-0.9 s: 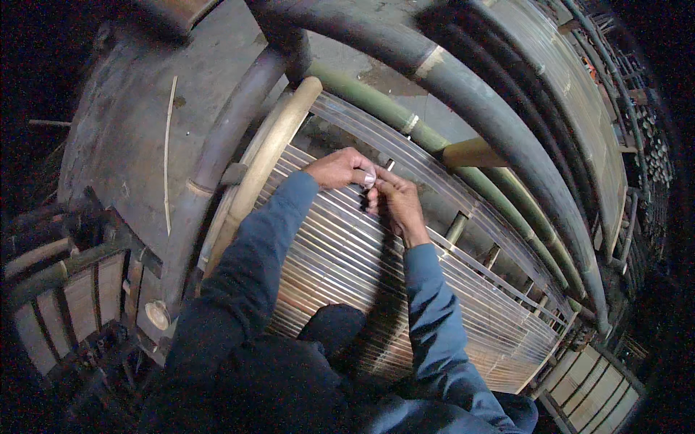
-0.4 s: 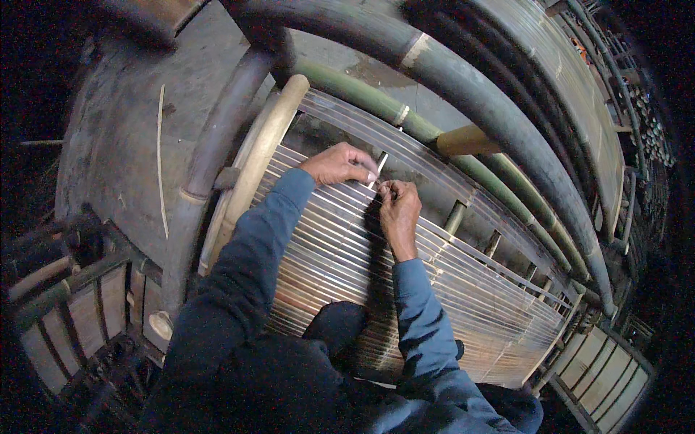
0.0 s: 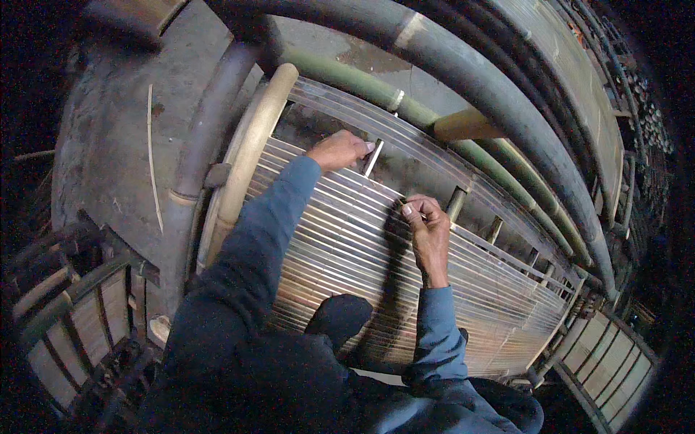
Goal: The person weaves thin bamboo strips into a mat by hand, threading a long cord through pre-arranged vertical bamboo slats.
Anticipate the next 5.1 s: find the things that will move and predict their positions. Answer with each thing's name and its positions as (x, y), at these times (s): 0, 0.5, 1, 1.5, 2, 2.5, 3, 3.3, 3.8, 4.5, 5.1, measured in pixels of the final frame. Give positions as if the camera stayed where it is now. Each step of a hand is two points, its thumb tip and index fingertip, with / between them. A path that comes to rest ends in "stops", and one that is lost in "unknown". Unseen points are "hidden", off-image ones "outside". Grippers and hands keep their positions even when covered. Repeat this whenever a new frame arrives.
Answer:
long thin binding cord: (389, 192) (388, 219) (390, 243) hidden hidden hidden hidden hidden hidden (488, 299) (518, 322)
long thin bamboo slat: (508, 257) (508, 257) (508, 257) (508, 257) (508, 257) (520, 266) (540, 271) (525, 267) stops
left hand: (371, 148)/(359, 158) (372, 157)/(349, 161) (356, 184)/(347, 168) (347, 185)/(353, 156) (590, 250)/(603, 233) (588, 256)/(602, 240) (591, 260)/(606, 232) (591, 257)/(604, 240) (604, 266)/(613, 250) (505, 307)/(517, 302) (522, 313)/(520, 305)
right hand: (403, 206)/(404, 211) (409, 238)/(401, 242) (403, 267)/(404, 255) (532, 371)/(533, 364) (554, 300)/(554, 300) (562, 291)/(563, 288) (564, 294)/(564, 294) (566, 296)/(569, 296) (504, 338)/(505, 338) (483, 374)/(481, 373) (518, 396)/(515, 394)

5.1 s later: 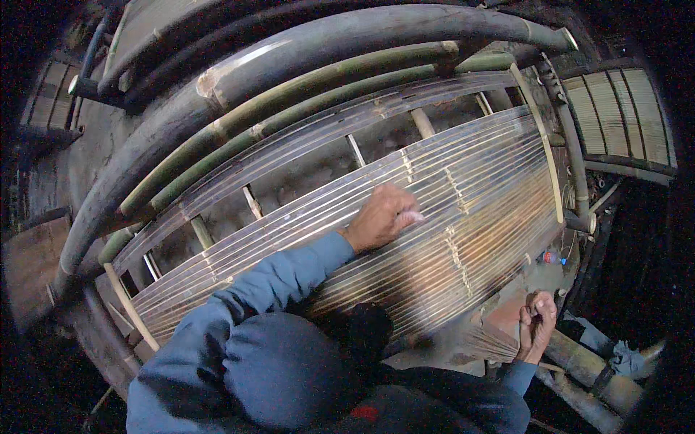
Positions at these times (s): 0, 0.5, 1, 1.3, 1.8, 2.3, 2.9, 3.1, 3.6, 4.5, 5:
long thin binding cord: (434, 226) (406, 166) (364, 158) (363, 158) (401, 165) (481, 209) (529, 256) (523, 258) (438, 220) (290, 270) (318, 258)
left hand: (417, 217)/(408, 209) (360, 176)/(353, 179) (355, 171)/(356, 164) (350, 166)/(350, 165) (354, 175)/(352, 174) (359, 179)/(352, 172) (358, 175)/(346, 143) (367, 178)/(364, 147) (430, 212)/(423, 202) (296, 318)/(302, 311) (311, 260)/(308, 250)
right hand: (543, 304)/(537, 304) (475, 179)/(467, 158) (373, 150)/(376, 149) (378, 151)/(376, 150) (480, 160)/(477, 164) (566, 235)/(562, 250) (650, 326)/(654, 310) (623, 329)/(625, 319) (581, 322)/(583, 317) (288, 233)/(294, 230) (330, 264)/(329, 269)

